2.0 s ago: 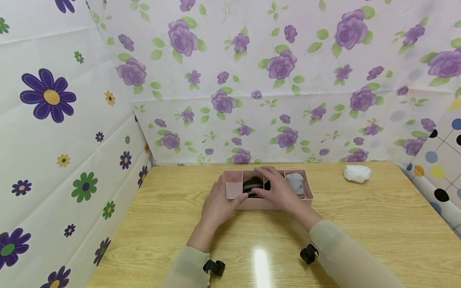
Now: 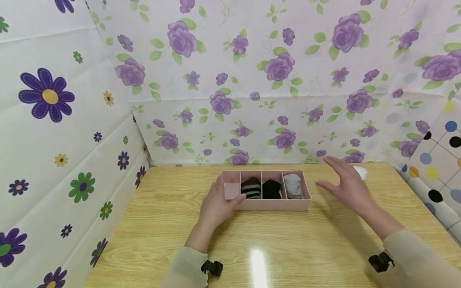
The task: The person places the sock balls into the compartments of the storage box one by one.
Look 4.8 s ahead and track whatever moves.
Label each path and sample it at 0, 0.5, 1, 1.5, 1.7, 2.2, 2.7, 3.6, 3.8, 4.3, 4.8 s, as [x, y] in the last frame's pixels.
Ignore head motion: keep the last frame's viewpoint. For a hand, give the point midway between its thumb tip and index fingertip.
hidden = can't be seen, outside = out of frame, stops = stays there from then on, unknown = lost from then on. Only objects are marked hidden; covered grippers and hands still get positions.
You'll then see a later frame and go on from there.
white sock ball: [359, 171] [359, 171] [359, 171] [359, 171] [359, 171] [352, 173] [352, 174] [349, 178] [348, 178] stops
right hand: [315, 169] [329, 169] [334, 169] [342, 170] [346, 170] [346, 172] [345, 173] [340, 173] [341, 174] [341, 176] [335, 173]

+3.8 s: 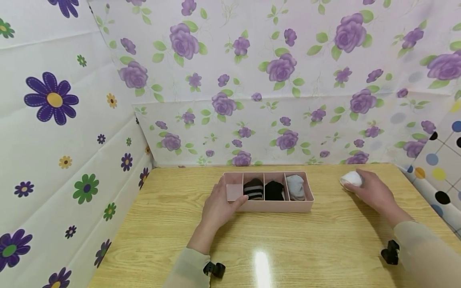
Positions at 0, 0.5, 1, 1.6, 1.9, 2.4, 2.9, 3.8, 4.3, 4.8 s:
white sock ball: [352, 179] [351, 180] [348, 178] [331, 170] [322, 168] [307, 168] [289, 171] [262, 175] [251, 176] [243, 179]
right hand: [344, 175] [344, 177] [339, 174] [324, 168] [315, 166] [301, 166] [284, 168] [258, 172] [247, 172] [239, 175]

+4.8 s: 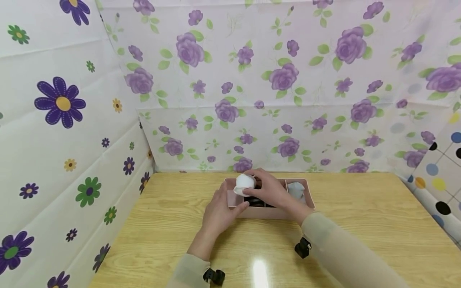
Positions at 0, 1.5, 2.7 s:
white sock ball: [245, 185] [235, 196] [235, 196]
right hand: [241, 181] [241, 181] [286, 186]

